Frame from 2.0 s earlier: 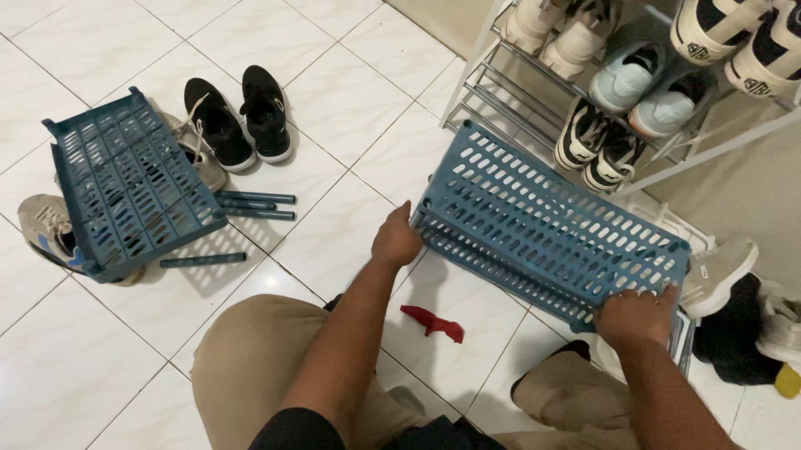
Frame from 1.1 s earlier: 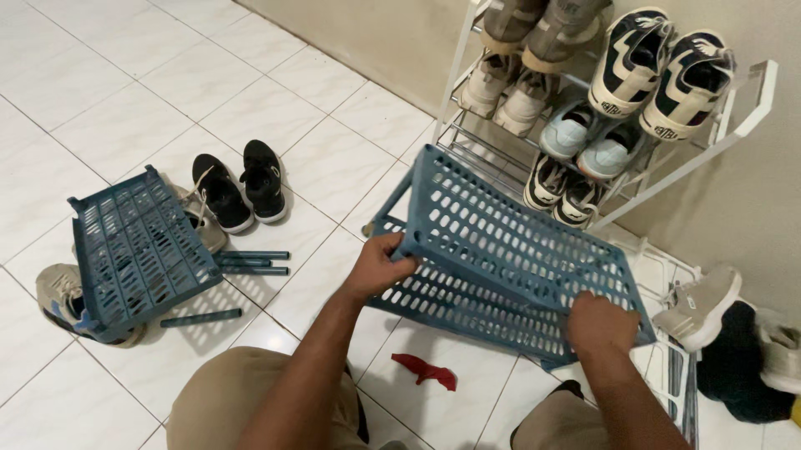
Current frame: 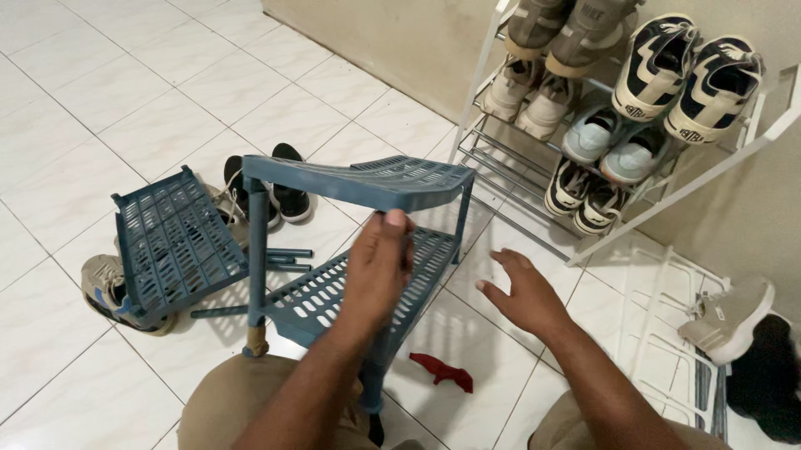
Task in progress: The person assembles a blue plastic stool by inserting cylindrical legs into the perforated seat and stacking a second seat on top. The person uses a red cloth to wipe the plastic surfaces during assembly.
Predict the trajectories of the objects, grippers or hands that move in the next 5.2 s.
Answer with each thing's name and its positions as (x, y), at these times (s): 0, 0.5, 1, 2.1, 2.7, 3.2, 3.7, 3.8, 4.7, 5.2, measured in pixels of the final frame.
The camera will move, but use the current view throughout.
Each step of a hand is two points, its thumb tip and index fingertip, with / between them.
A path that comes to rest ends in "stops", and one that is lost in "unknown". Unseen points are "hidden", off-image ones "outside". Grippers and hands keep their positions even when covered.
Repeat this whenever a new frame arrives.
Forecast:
blue two-tier perforated plastic rack: (360, 244) (426, 250) (459, 242) (461, 256) (460, 253) (457, 250) (462, 252) (461, 252) (458, 233) (455, 229)
left hand: (394, 214)/(413, 237) (505, 248)/(520, 250) (527, 267)/(513, 244) (380, 228)/(411, 275) (388, 226)/(405, 273) (392, 232)/(406, 276) (390, 227)/(408, 279) (395, 231)/(408, 276) (402, 241)/(409, 272) (406, 250)/(413, 274)
right hand: (480, 284)/(493, 253) (514, 271)/(501, 248) (544, 258)/(532, 248) (579, 231)/(543, 272) (577, 229)/(543, 274) (568, 231)/(544, 276) (568, 232)/(547, 276) (567, 233)/(547, 277) (555, 238)/(536, 258) (547, 242)/(531, 255)

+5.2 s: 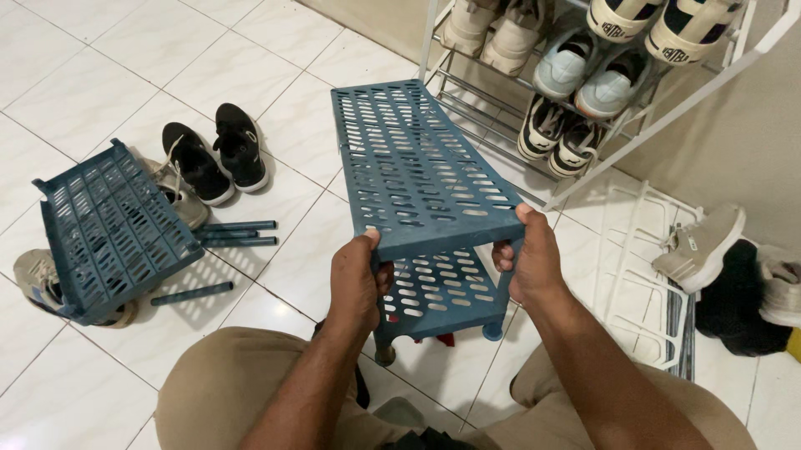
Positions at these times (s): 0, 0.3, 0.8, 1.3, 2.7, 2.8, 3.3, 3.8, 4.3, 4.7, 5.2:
blue two-tier perforated plastic rack: (423, 200) (424, 192) (421, 195) (401, 175) (403, 173) (403, 175) (405, 180) (415, 197) (438, 193) (426, 180) (426, 180)
left hand: (370, 229)/(381, 254) (361, 227)/(385, 266) (374, 236)/(390, 268) (407, 274)/(411, 286) (381, 243)/(396, 259) (370, 242)/(388, 253) (357, 240)/(384, 254) (373, 237)/(392, 258) (356, 227)/(363, 250) (289, 246)/(273, 253) (301, 251)/(298, 237)
right hand: (524, 205)/(508, 220) (545, 193)/(504, 218) (528, 207)/(510, 224) (493, 240)/(486, 242) (385, 251)/(401, 226) (381, 257)/(396, 232) (381, 278)/(392, 244) (452, 294)/(438, 265) (487, 274)/(482, 244) (392, 271)/(384, 252) (378, 287)/(370, 272)

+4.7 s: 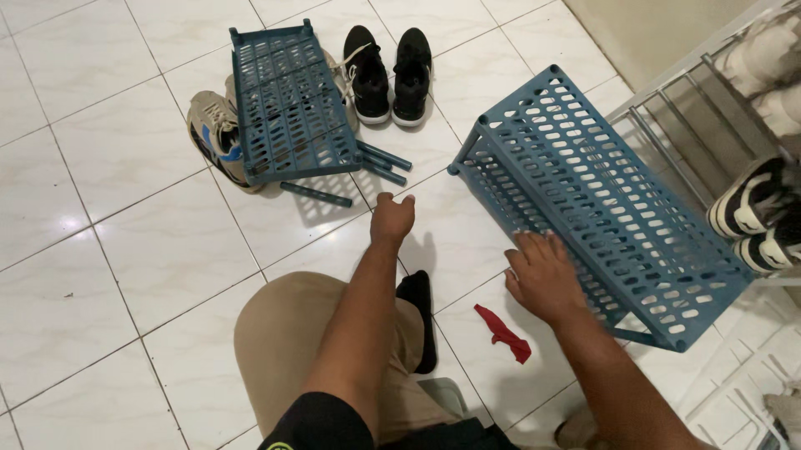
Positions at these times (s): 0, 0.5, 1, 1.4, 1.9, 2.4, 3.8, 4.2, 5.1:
blue plastic tube leg: (383, 174) (383, 174) (373, 194) (486, 220) (743, 370) outside (798, 365) (786, 359) (762, 359)
left hand: (411, 196)/(388, 194) (408, 202)/(408, 186) (406, 215)/(404, 214) (475, 235)/(468, 228) (691, 319)/(676, 295) (594, 325)/(622, 281) (574, 321)/(593, 281) (609, 320)/(612, 289) (738, 370)/(736, 349)
right hand: (509, 272)/(510, 250) (479, 278)/(478, 259) (499, 283)/(500, 267) (546, 309)/(549, 292) (653, 340)/(665, 305) (753, 350)/(762, 341) (766, 349)/(785, 326) outside outside

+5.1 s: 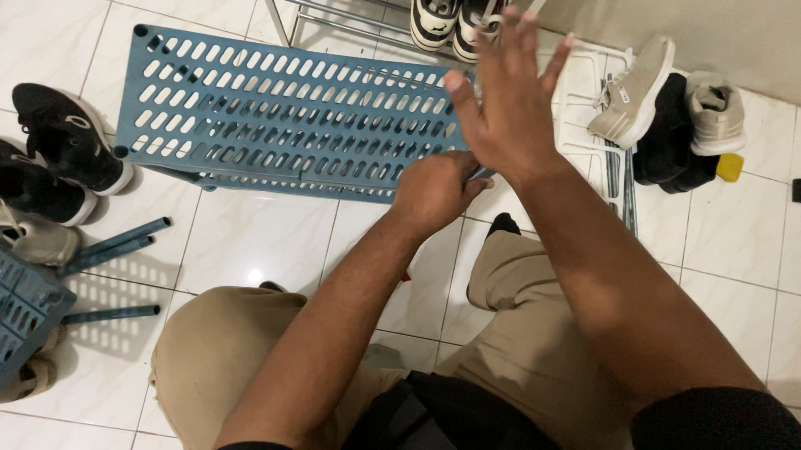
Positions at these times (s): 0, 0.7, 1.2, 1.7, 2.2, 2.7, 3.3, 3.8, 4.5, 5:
blue two-tier perforated plastic rack: (300, 115) (300, 115) (300, 115) (300, 115) (300, 115) (300, 115) (300, 115) (300, 115) (385, 151) (350, 163)
blue plastic tube leg: (482, 172) (475, 180) (500, 186) stops
blue plastic tube leg: (111, 314) (111, 314) (111, 314) (111, 314) (117, 305) (185, 261) (159, 223) (93, 210) (180, 182) (201, 173)
left hand: (491, 185)/(483, 165) (472, 199)/(460, 170) (362, 205)/(345, 182) (254, 231)/(230, 218) (174, 274)/(152, 276) (195, 254)/(186, 260) (178, 229)/(171, 231) (111, 194)/(97, 183) (206, 178)/(199, 176) (223, 173)/(211, 166)
right hand: (453, 67)/(491, 0) (456, 87)/(478, 51) (394, 223)/(394, 202) (346, 219)/(344, 193) (256, 268)/(245, 250) (262, 265)/(252, 250) (253, 220)/(237, 201) (375, 181)/(365, 164) (381, 222)/(383, 184) (264, 158)/(270, 114)

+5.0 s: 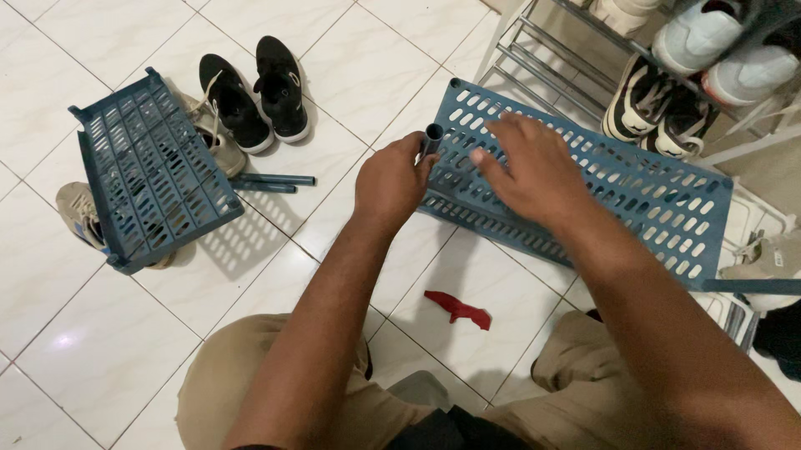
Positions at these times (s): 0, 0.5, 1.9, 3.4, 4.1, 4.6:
blue two-tier perforated plastic rack: (576, 188) (576, 188) (589, 183) (522, 173) (465, 165) (467, 177)
blue plastic tube leg: (753, 286) (753, 286) (753, 286) (612, 281) (535, 280) (457, 313)
blue plastic tube leg: (429, 150) (431, 144) (432, 154) (339, 39) (301, 31) outside
left hand: (435, 157)/(424, 148) (436, 159)/(432, 145) (444, 175)/(419, 152) (485, 208)/(463, 210) (451, 221)/(426, 200) (428, 206)/(410, 208)

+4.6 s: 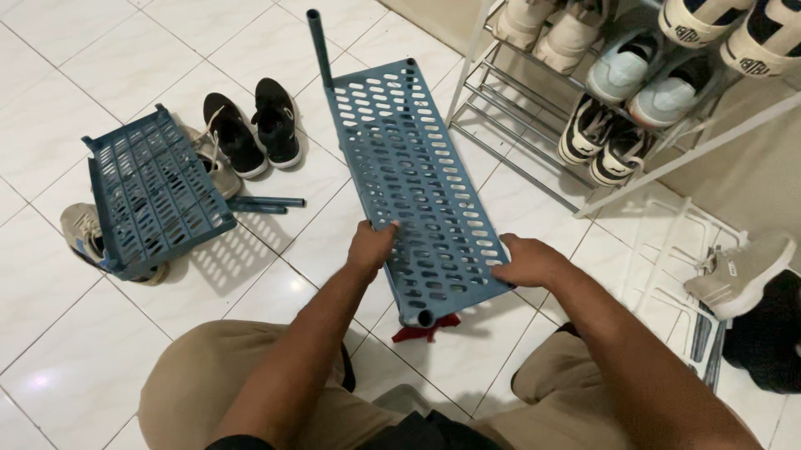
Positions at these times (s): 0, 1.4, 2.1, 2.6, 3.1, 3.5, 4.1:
blue two-tier perforated plastic rack: (419, 190) (406, 192) (409, 193) (405, 206) (418, 210) stops
blue plastic tube leg: (422, 318) (324, 277) (310, 267) (271, 243) (253, 190) (262, 197) (266, 198)
blue plastic tube leg: (320, 49) (389, 39) (403, 43) (459, 50) (517, 78) stops
left hand: (395, 222)/(381, 226) (330, 264)/(312, 248) (306, 258)/(303, 241) (285, 211)/(255, 206) (278, 173)/(232, 160) (288, 194)/(255, 191) (290, 199)/(268, 219)
right hand: (495, 273)/(502, 240) (470, 228)/(449, 206) (464, 216)/(456, 200) (443, 250)/(449, 219) (439, 261)/(447, 235) (436, 248)/(449, 245) (473, 244)/(490, 211)

